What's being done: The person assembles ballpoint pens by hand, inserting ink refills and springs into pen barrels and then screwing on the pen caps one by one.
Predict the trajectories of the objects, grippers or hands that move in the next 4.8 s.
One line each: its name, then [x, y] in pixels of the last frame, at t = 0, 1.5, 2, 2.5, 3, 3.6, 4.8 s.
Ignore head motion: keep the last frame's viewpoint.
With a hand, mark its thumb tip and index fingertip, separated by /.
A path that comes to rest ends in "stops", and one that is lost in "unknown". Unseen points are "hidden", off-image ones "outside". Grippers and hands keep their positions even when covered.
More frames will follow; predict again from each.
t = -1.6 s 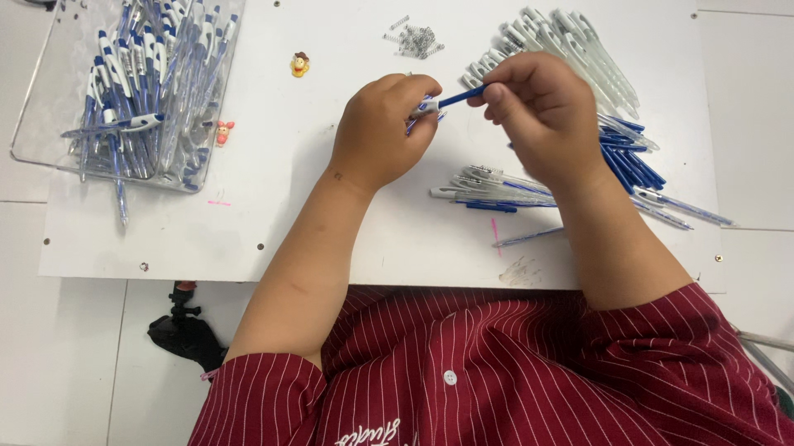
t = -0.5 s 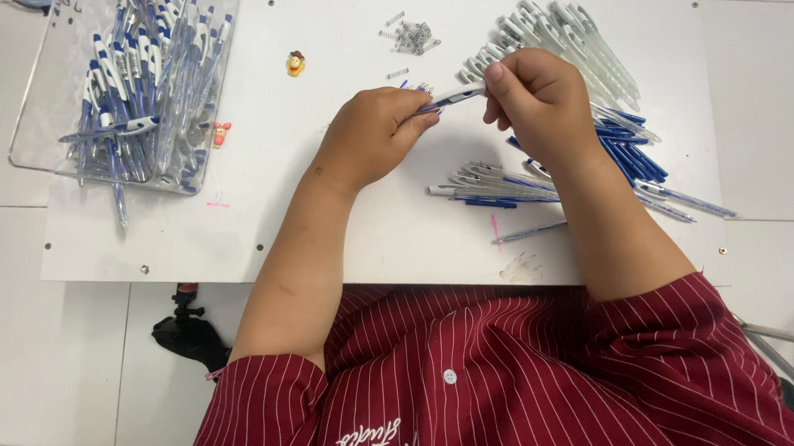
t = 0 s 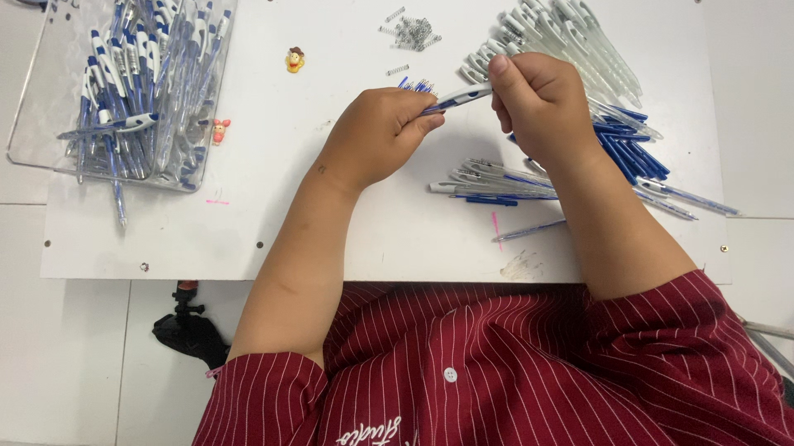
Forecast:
clear pen barrel with white clip: [454, 99] [136, 50] hidden hidden hidden hidden hidden
clear pen barrel with white clip: hidden hidden hidden [560, 43] [376, 47] [425, 83] [427, 89]
left hand: [437, 117]/[409, 131] [142, 63]/[136, 89] [287, 30]/[294, 4] [458, 93]/[448, 40] [378, 58]/[370, 59] [431, 91]/[431, 92] [423, 99]/[430, 106]
right hand: [496, 59]/[501, 110] [609, 20]/[604, 33] [574, 91]/[568, 88] [550, 41]/[555, 31] [481, 78]/[475, 72] [456, 93]/[457, 74] [445, 104]/[455, 64]

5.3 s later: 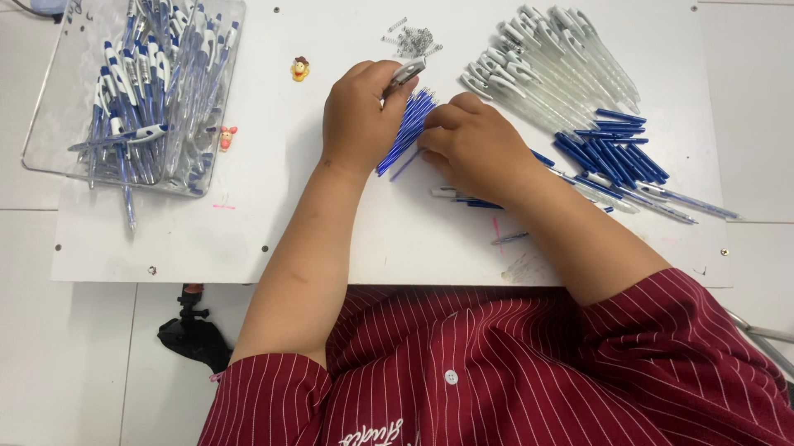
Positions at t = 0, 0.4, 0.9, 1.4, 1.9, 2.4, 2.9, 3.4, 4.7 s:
clear pen barrel with white clip: [403, 74] [397, 72] [418, 87] [422, 92] [418, 90] [424, 97] [426, 103] [426, 102] [445, 96]
blue ink refill: [407, 164] [418, 158] [527, 57] [521, 57] hidden hidden hidden hidden hidden
blue pen plunger: hidden hidden hidden hidden hidden [496, 120] [483, 91] [476, 86] hidden
left hand: [409, 81]/[403, 91] [400, 78]/[397, 84] [412, 95]/[428, 83] [407, 100]/[432, 87] [413, 98]/[422, 92] [409, 108]/[414, 115] [412, 112]/[429, 110] [414, 111]/[429, 110] [433, 113]/[435, 35]
right hand: [426, 148]/[420, 145] [445, 147]/[435, 146] [522, 60]/[536, 50] [514, 61]/[529, 51] [487, 111]/[487, 102] [495, 120]/[498, 120] [495, 83]/[509, 75] [488, 82]/[506, 77] [489, 76]/[482, 79]

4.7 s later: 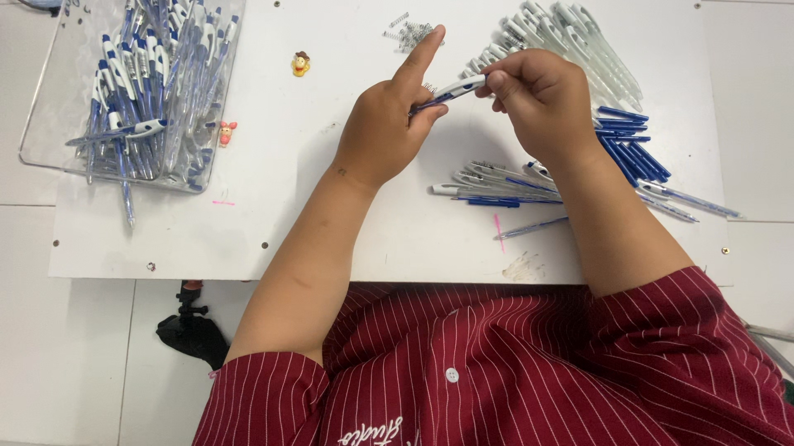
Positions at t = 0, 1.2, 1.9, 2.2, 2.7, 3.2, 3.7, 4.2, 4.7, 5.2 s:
clear pen barrel with white clip: [449, 93] [167, 29] hidden hidden hidden hidden hidden hidden hidden hidden
clear pen barrel with white clip: hidden hidden hidden [471, 69] [373, 39] [372, 47] [397, 54] [411, 59] [405, 58] [373, 35]
left hand: [437, 110]/[440, 32] [165, 42]/[162, 21] [426, 81]/[425, 88] [471, 119]/[464, 47] [372, 57]/[374, 57] [368, 61]/[366, 73] [398, 69]/[396, 81] [417, 72]/[404, 98] [411, 74]/[406, 95] [380, 53]/[373, 41]
right hand: [493, 73]/[486, 76] [546, 56]/[539, 51] [497, 74]/[507, 77] [468, 72]/[486, 81] [466, 73]/[467, 65] [413, 14]/[402, 22] outside [456, 16]/[460, 9] [439, 39]/[431, 16] [421, 111]/[410, 113]

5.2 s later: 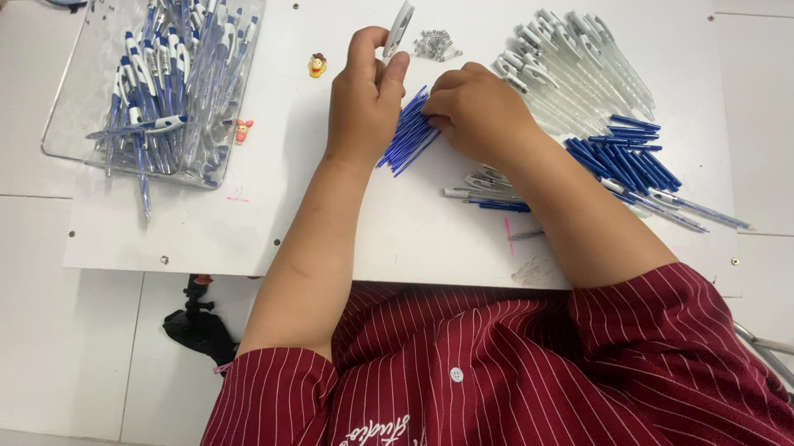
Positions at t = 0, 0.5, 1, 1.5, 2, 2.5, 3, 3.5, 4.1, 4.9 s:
clear pen barrel with white clip: [393, 40] [400, 42] [390, 36] [443, 65] [443, 65] [443, 63] [450, 81] [448, 84] [453, 89] [460, 96]
blue ink refill: hidden hidden [431, 107] [504, 12] [493, 18] hidden hidden hidden hidden hidden
blue pen plunger: hidden hidden hidden hidden hidden hidden hidden hidden [548, 122] [535, 77]
left hand: [400, 58]/[393, 46] [399, 60]/[399, 58] [392, 53]/[395, 50] [436, 84]/[441, 76] [436, 86]/[441, 79] [437, 82]/[443, 74] [439, 94]/[440, 81] [439, 98]/[439, 87] [444, 101]/[444, 102] [459, 108]/[459, 112]
right hand: [436, 115]/[425, 117] [435, 115]/[419, 120] [447, 87]/[441, 94] [507, 10]/[509, 10] [474, 40]/[487, 42] [480, 62]/[477, 66] [561, 174]/[556, 163] [564, 151]/[573, 141] [550, 129]/[551, 130] [551, 76]/[563, 71]

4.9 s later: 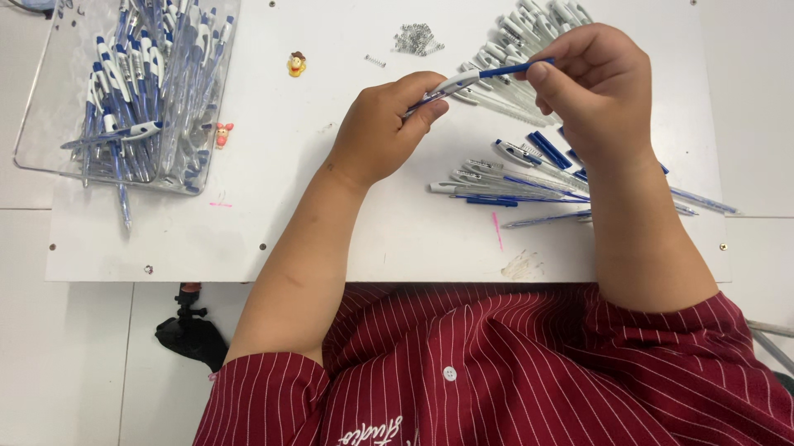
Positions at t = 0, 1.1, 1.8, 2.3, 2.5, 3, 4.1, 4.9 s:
clear pen barrel with white clip: [440, 90] [452, 111] [454, 111] [451, 111] [453, 114] [454, 113] [223, 4] hidden
blue pen plunger: [515, 68] [493, 99] hidden hidden hidden hidden hidden hidden
left hand: [440, 103]/[441, 107] [446, 124]/[435, 137] [450, 123]/[431, 137] [445, 124]/[431, 137] [446, 126]/[425, 139] [450, 126]/[425, 137] [207, 34]/outside [288, 26]/[293, 18]
right hand: [531, 66]/[542, 62] [504, 101]/[490, 104] [495, 89]/[491, 124] [493, 91]/[484, 118] [498, 103]/[488, 123] [496, 89]/[499, 110] [626, 32]/[605, 17] [562, 94]/[564, 95]

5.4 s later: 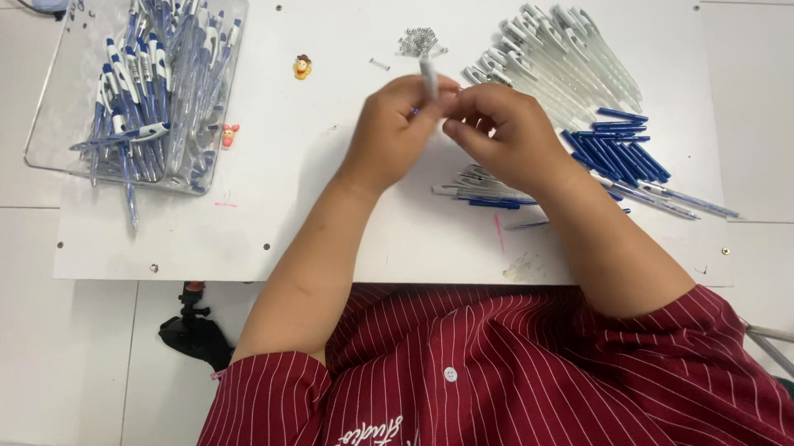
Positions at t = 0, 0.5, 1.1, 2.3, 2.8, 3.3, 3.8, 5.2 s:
clear pen barrel with white clip: [429, 84] [355, 41] [402, 52] [397, 45] [395, 47] [433, 75] [436, 81] [430, 75]
left hand: [450, 99]/[460, 94] [357, 57]/[355, 25] [392, 70]/[398, 64] [393, 65]/[398, 59] [396, 68]/[399, 66] [425, 95]/[427, 96] stops
right hand: [450, 125]/[444, 115] [411, 82]/[415, 82] [437, 49]/[436, 54] [425, 144]/[409, 126] [434, 139]/[425, 140] [470, 62]/[462, 55] [467, 68]/[455, 60] [533, 13]/[533, 19]

